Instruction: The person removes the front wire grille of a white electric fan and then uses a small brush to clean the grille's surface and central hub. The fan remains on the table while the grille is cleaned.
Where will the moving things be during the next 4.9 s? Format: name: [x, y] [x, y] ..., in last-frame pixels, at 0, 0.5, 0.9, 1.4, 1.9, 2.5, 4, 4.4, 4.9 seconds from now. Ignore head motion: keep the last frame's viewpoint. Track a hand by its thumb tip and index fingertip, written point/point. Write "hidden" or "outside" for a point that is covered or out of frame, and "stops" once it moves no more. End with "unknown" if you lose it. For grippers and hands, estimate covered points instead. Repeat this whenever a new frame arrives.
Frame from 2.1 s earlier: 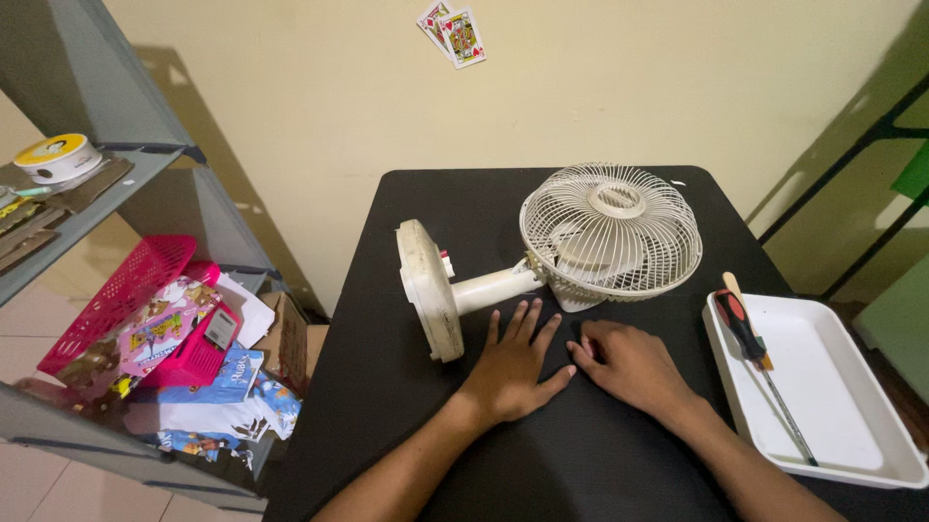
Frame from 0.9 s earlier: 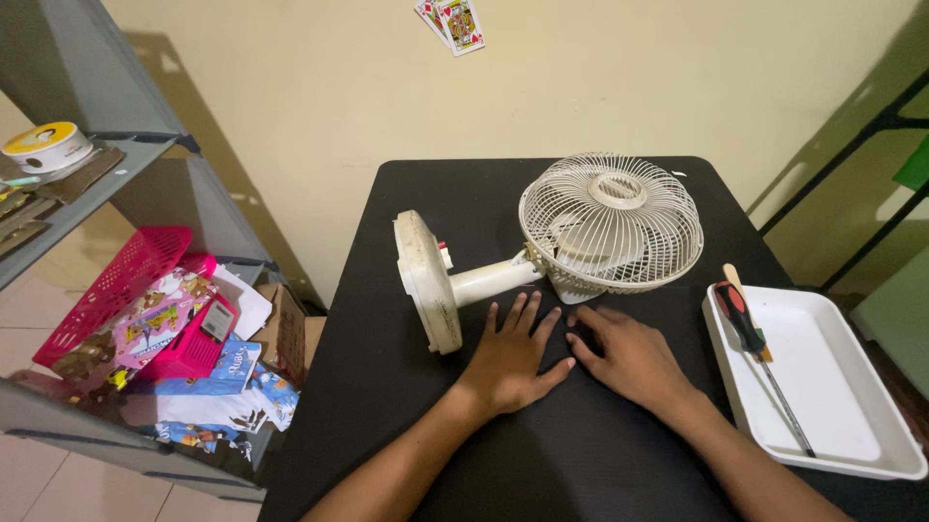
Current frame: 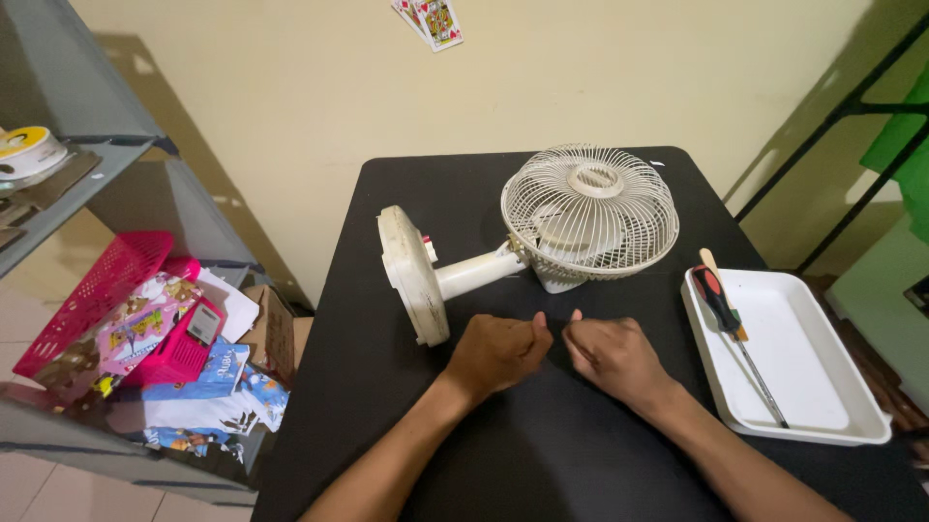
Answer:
left hand: [548, 324]/[531, 348] [613, 402]/[605, 313] [606, 404]/[594, 319] [595, 371]/[582, 378] [628, 464]/[586, 345] [623, 434]/[634, 342] [543, 313]/[528, 300] stops
right hand: [566, 334]/[581, 344] [599, 354]/[589, 287] [539, 373]/[547, 293] [576, 373]/[554, 395] [549, 366]/[580, 385] [548, 355]/[559, 360] [608, 290]/[642, 275] [613, 286]/[652, 267] [614, 286]/[648, 268]

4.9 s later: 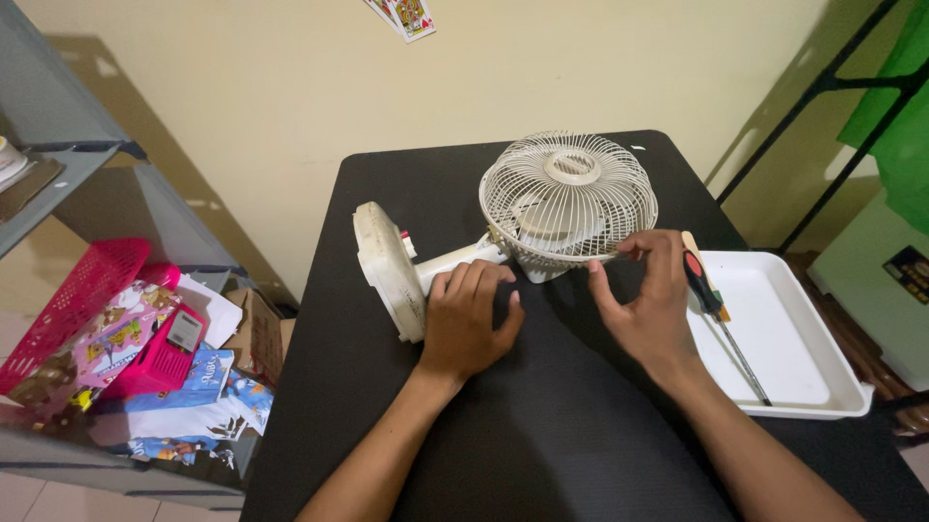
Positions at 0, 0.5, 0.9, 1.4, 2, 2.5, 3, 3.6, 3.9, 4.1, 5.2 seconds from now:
white electric desk fan: [504, 244] [504, 244] [504, 244] [504, 242] [509, 241] [497, 240] [487, 231] [486, 232] [482, 232] [474, 231] [482, 234]
white front wire grille: [569, 188] [569, 188] [569, 188] [569, 188] [582, 194] [574, 203] [559, 212] stops
left hand: [517, 295]/[505, 276] [516, 296]/[507, 278] [517, 297]/[508, 278] [517, 289]/[496, 259] [503, 161]/[512, 178] [510, 172]/[505, 184] [510, 191]/[499, 151] [507, 204]/[488, 160] [498, 229]/[465, 184] [471, 230]/[459, 198] [478, 179]/[487, 193]
right hand: [593, 265]/[626, 245] [594, 264]/[627, 246] [604, 257]/[641, 237] [614, 249]/[657, 215] [620, 265]/[655, 230] [599, 283]/[639, 239] [563, 294]/[612, 259] [584, 288]/[642, 226] [575, 263]/[624, 201] [523, 242]/[555, 177] [477, 261]/[501, 175]

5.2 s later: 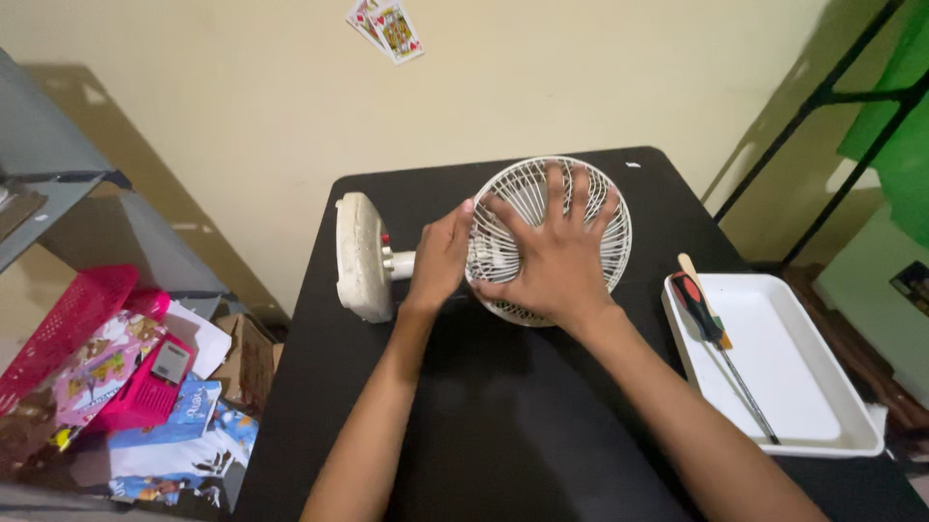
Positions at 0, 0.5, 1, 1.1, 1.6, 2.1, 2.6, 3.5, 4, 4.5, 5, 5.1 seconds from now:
white electric desk fan: [473, 258] [472, 257] [467, 255] [467, 255] [463, 259] [470, 262] [478, 258] [468, 234] stops
white front wire grille: [549, 241] [549, 240] [546, 238] [546, 238] [542, 244] [542, 246] [547, 245] [532, 216] [530, 212] [525, 208] [533, 210] [532, 218]
left hand: [468, 201]/[480, 214] [466, 198]/[474, 220] [456, 191]/[477, 206] [455, 194]/[473, 215] [458, 199]/[480, 181] [466, 206]/[475, 176] [522, 257]/[473, 185] [498, 227]/[446, 191] [495, 225]/[443, 197] [491, 212]/[439, 183] [496, 203]/[447, 171] [493, 206]/[449, 174]
right hand: [469, 286]/[492, 198] [468, 278]/[492, 196] [468, 286]/[478, 214] [469, 284]/[486, 212] [465, 291]/[487, 202] [536, 202]/[594, 151] [531, 250]/[625, 182] [544, 239]/[608, 194] [568, 227]/[603, 175] [557, 220]/[602, 168] [572, 202]/[621, 169] [576, 206]/[619, 174]

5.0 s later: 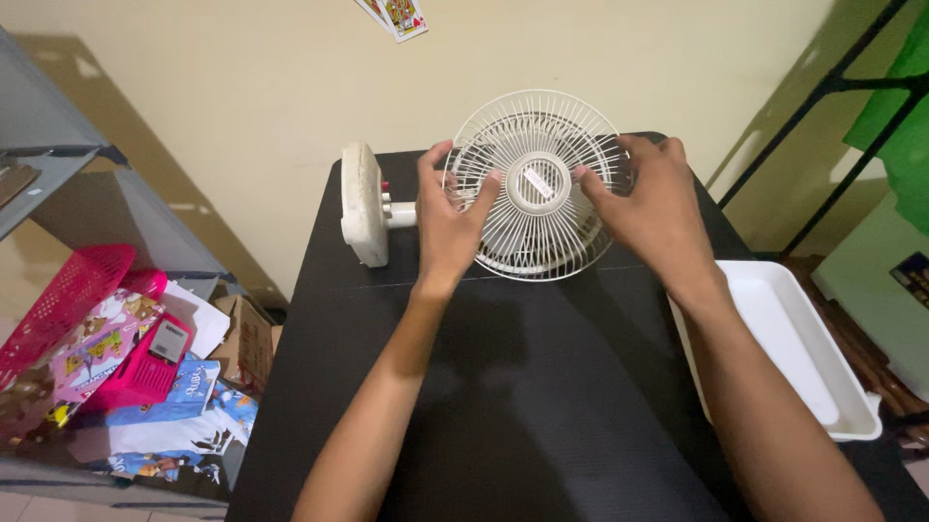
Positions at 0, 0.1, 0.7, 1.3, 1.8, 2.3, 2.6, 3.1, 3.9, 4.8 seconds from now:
white front wire grille: [537, 184] [535, 192] [541, 216] [547, 233] [554, 235] [563, 232] [569, 237] [563, 243] [558, 243] [553, 249]
left hand: [500, 176]/[450, 144] [496, 179]/[452, 147] [472, 155]/[484, 182] [482, 159]/[496, 188] [537, 197]/[513, 171] [546, 203]/[523, 175] [545, 218]/[518, 201] [515, 183]/[521, 187] [502, 198]/[503, 170] [514, 211]/[504, 168]
right hand: [577, 175]/[628, 143] [581, 179]/[625, 149] [570, 183]/[618, 141] [591, 223]/[625, 155] [606, 218]/[634, 162] [615, 218]/[640, 157] [617, 221]/[637, 154] [608, 230]/[622, 163] [610, 232]/[622, 164] [597, 232]/[621, 171]

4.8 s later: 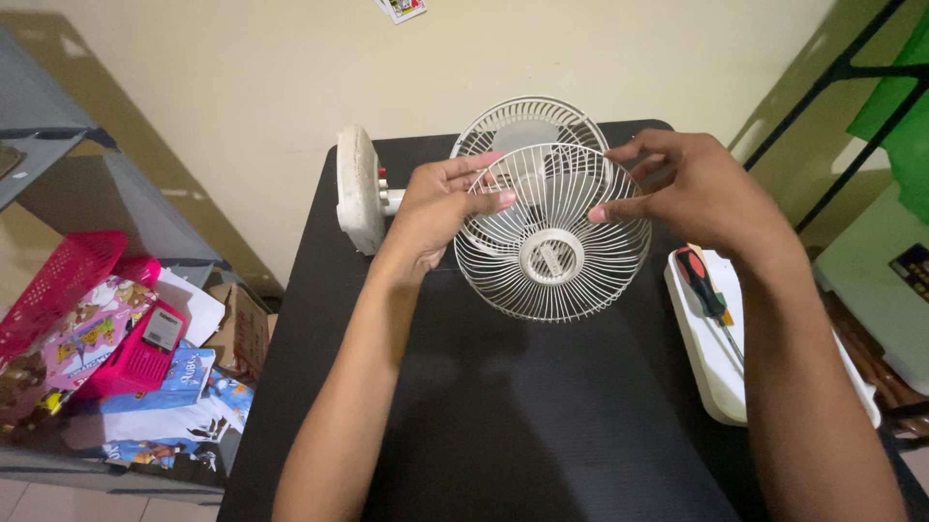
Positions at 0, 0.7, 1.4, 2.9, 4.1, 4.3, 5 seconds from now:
white front wire grille: [552, 239] [566, 255] [566, 262] [561, 262] [553, 258] stops
left hand: [512, 200]/[502, 157] [529, 250]/[519, 198] [520, 243]/[515, 200] [512, 233]/[510, 196] [516, 221]/[499, 167] [514, 219]/[500, 168] [516, 230]/[497, 166]

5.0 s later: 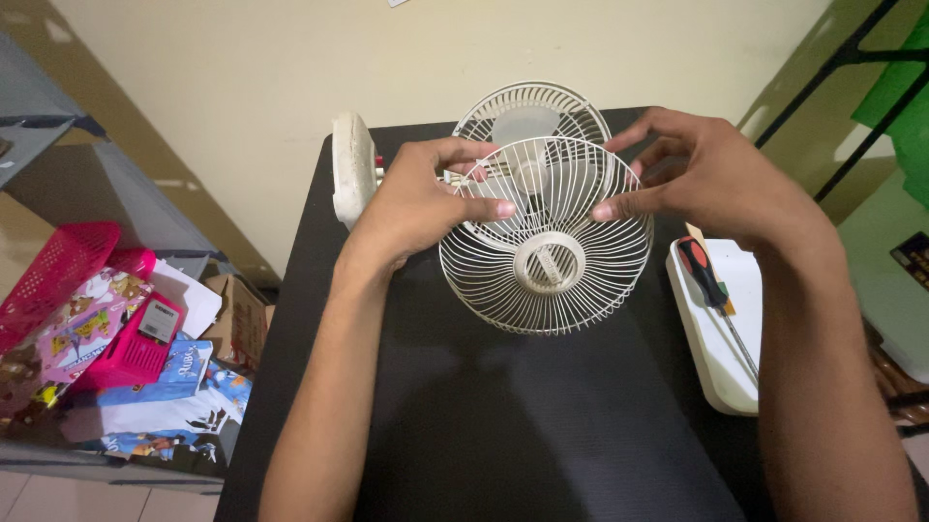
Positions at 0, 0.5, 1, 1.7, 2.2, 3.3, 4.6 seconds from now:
white front wire grille: [547, 242] [541, 242] [531, 232] [549, 282] [552, 291] [563, 275] [535, 315]
left hand: [512, 217]/[493, 150] [515, 216]/[497, 146] [492, 185]/[501, 153] [607, 302]/[618, 269] [643, 341]/[652, 312] [326, 141]/[329, 131] [487, 268]/[468, 275]
right hand: [604, 223]/[619, 153] [597, 222]/[610, 155] [602, 232]/[606, 168] [673, 231]/[656, 185] [757, 196]/[748, 156] [712, 203]/[703, 202] [554, 248]/[557, 238]

